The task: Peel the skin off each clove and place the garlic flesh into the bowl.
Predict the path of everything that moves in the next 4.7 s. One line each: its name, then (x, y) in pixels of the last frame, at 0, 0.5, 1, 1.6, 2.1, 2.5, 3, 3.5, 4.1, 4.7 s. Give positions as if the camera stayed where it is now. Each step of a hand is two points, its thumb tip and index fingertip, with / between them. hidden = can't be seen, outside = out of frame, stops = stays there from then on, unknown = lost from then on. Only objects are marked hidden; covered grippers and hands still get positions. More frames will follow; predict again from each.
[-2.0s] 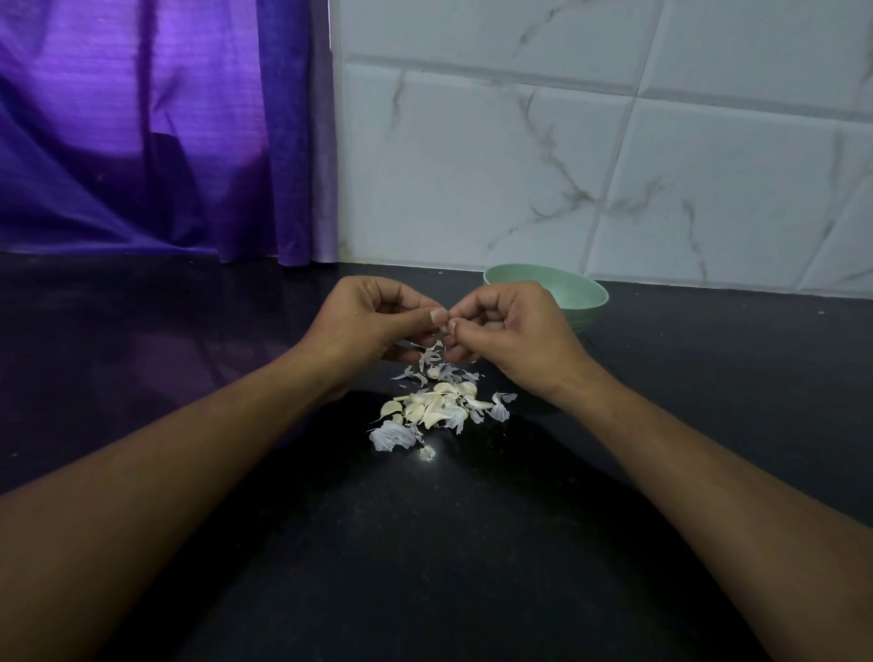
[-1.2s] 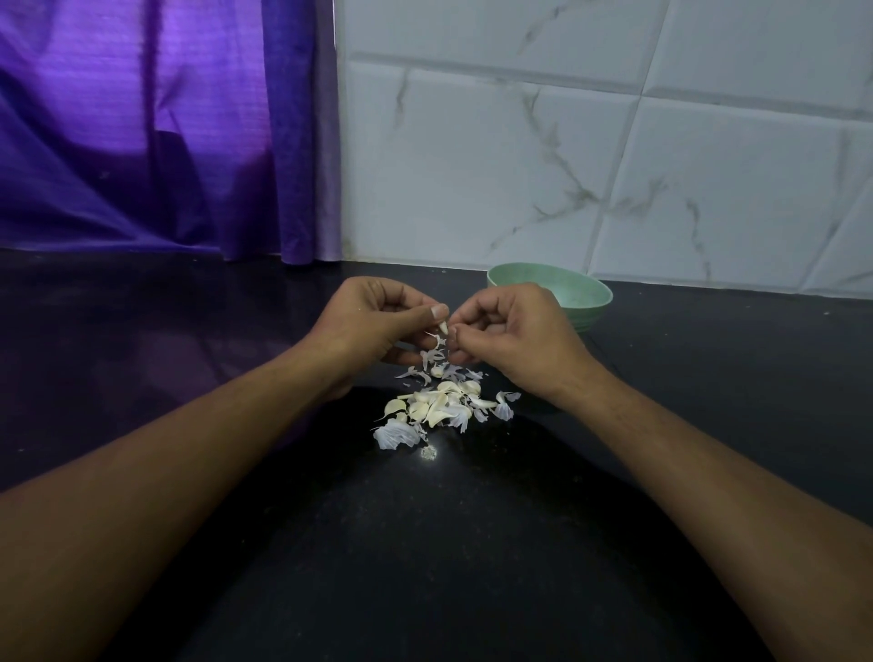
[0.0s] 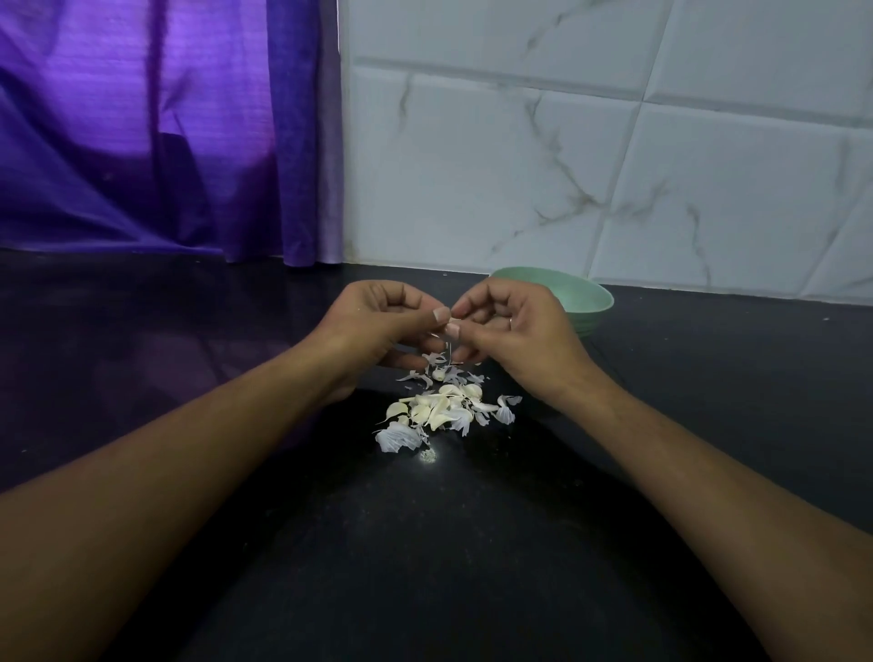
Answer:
small garlic clove: (450, 322) (529, 264) hidden hidden hidden hidden hidden hidden hidden hidden
small garlic clove: hidden hidden hidden (447, 393) (458, 348) (454, 327) (449, 332) (455, 327) (450, 290) (449, 306)
left hand: (447, 318)/(441, 319) (433, 303)/(437, 309) (441, 342)/(432, 347) (436, 357)/(433, 359) (448, 333)/(443, 351) (449, 331)/(440, 340) (458, 341)/(448, 332) (454, 327)/(456, 323) (446, 298)/(450, 290) (445, 316)/(449, 308)
right hand: (450, 330)/(458, 318) (526, 269)/(533, 265) (463, 343)/(469, 340) (445, 407)/(446, 392) (458, 355)/(458, 345) (456, 336)/(459, 327) (466, 340)/(462, 346) (469, 332)/(465, 342) (466, 320)/(463, 330) (458, 312)/(459, 313)

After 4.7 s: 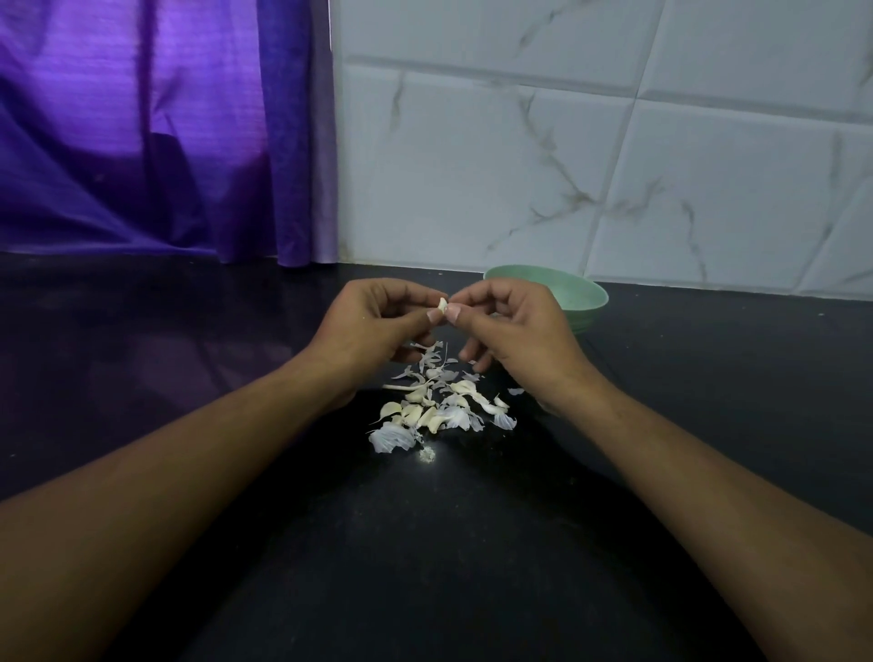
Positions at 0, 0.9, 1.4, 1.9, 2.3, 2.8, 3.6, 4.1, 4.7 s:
small garlic clove: (443, 304) (451, 311) (455, 308) (452, 313) (452, 313) (449, 306) (452, 312) (464, 319) (458, 300)
left hand: (439, 315)/(443, 306) (440, 320)/(446, 311) (442, 310)/(443, 313) (446, 317)/(437, 313) (450, 317)/(442, 314) (446, 306)/(441, 309) (443, 306)/(442, 301) (458, 305)/(450, 303) (447, 298)/(450, 307)
right hand: (452, 311)/(453, 312) (462, 305)/(457, 313) (457, 319)/(458, 313) (453, 321)/(448, 314) (453, 319)/(446, 319) (451, 317)/(449, 312) (451, 318)/(436, 314) (464, 316)/(444, 312) (455, 300)/(446, 294)

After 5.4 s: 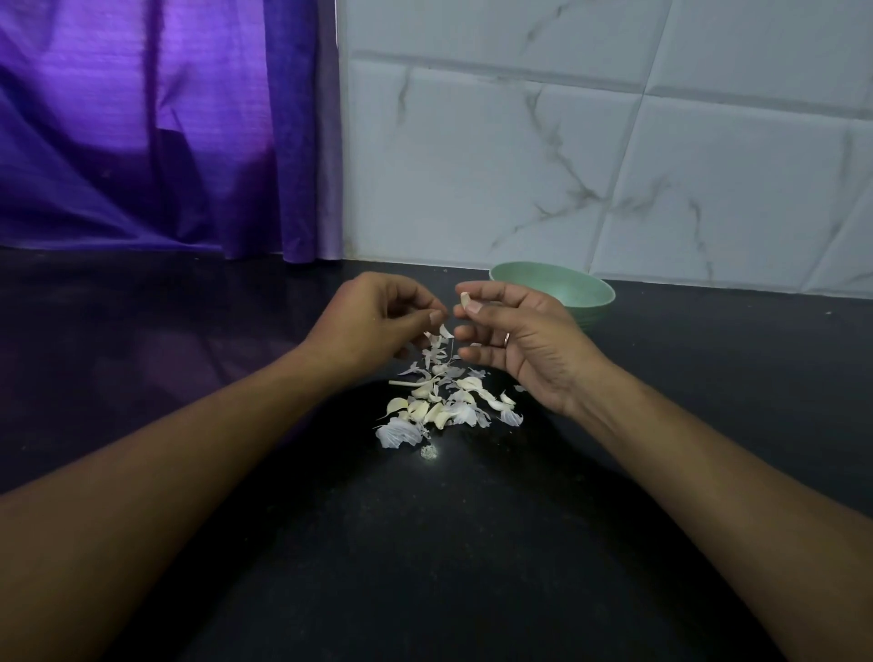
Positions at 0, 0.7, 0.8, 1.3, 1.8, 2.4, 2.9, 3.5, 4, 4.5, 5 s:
small garlic clove: (465, 299) (451, 316) (450, 316) (454, 324) (449, 323) (457, 292) (452, 314) (448, 322) (465, 292) (452, 309) (454, 310)
left hand: (438, 316)/(441, 319) (440, 308)/(439, 315) (439, 309)/(438, 314) (445, 318)/(443, 328) (439, 325)/(445, 337) (424, 319)/(422, 335) (450, 308)/(442, 325) (441, 325)/(441, 337) (415, 306)/(417, 327) (440, 308)/(433, 318) (444, 313)/(445, 320)
right hand: (465, 309)/(457, 294) (453, 328)/(455, 321) (455, 326)/(453, 317) (451, 334)/(456, 322) (448, 333)/(445, 321) (465, 300)/(454, 290) (455, 322)/(455, 312) (449, 326)/(446, 320) (471, 298)/(465, 287) (459, 318)/(457, 308) (459, 317)/(458, 309)

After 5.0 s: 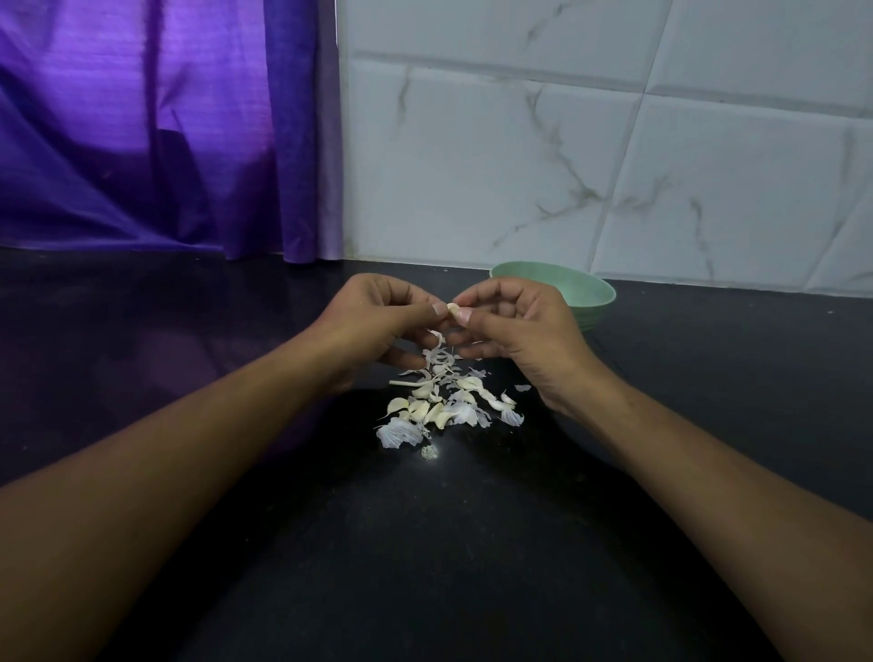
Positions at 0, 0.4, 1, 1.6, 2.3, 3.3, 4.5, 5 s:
left hand: (444, 312)/(445, 320) (441, 314)/(441, 323) (445, 312)/(444, 321) (442, 316)/(441, 328) (427, 321)/(428, 315) (441, 309)/(440, 314) (451, 322)/(445, 320) (445, 316)/(444, 310)
right hand: (460, 317)/(459, 308) (457, 317)/(456, 311) (459, 320)/(459, 311) (453, 324)/(453, 314) (467, 309)/(466, 301) (458, 328)/(459, 317) stops

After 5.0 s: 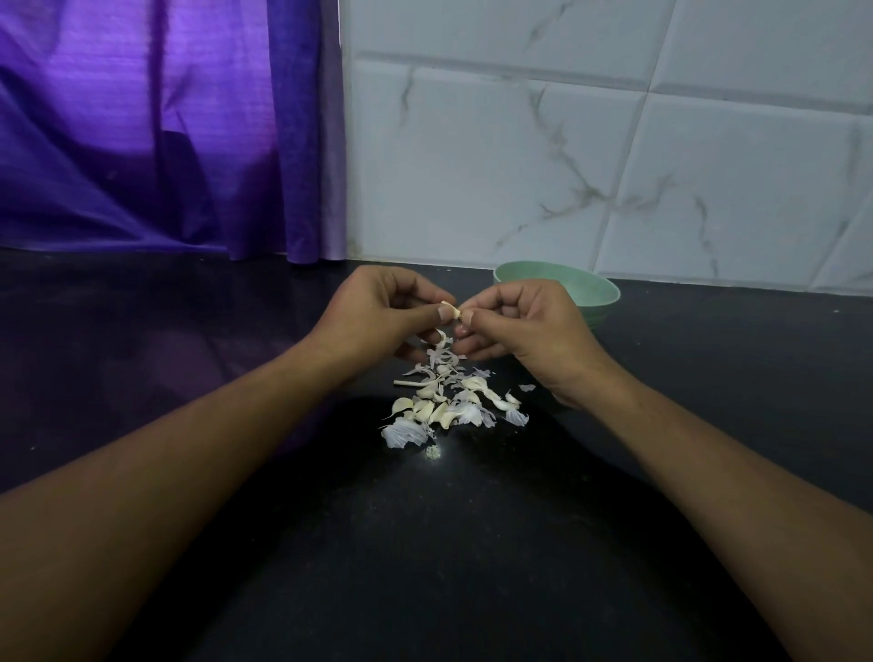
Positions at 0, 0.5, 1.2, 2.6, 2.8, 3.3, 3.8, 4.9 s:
small garlic clove: (452, 310) (457, 311) (462, 306) (462, 293) (464, 292) (463, 308) (460, 309) (463, 299)
right hand: (466, 321)/(461, 321) (469, 319)/(465, 320) (467, 316)/(463, 320) (464, 308)/(462, 302) (466, 307)/(462, 301) (457, 322)/(467, 311) (456, 320)/(464, 311) (470, 306)/(464, 300)

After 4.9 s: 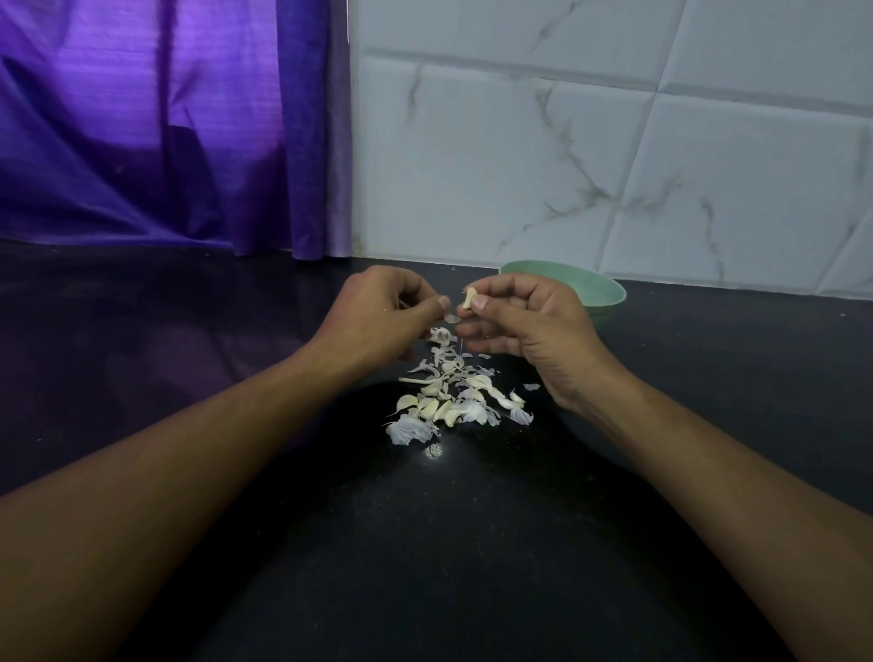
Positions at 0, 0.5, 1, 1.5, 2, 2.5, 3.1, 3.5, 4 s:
left hand: (445, 299)/(438, 317) (461, 303)/(453, 311) (455, 305)/(452, 312) (454, 302)/(452, 313) (456, 300)/(454, 309) (453, 298)/(453, 308) (463, 311)/(457, 310) (459, 309)/(451, 312) (455, 304)/(454, 313)

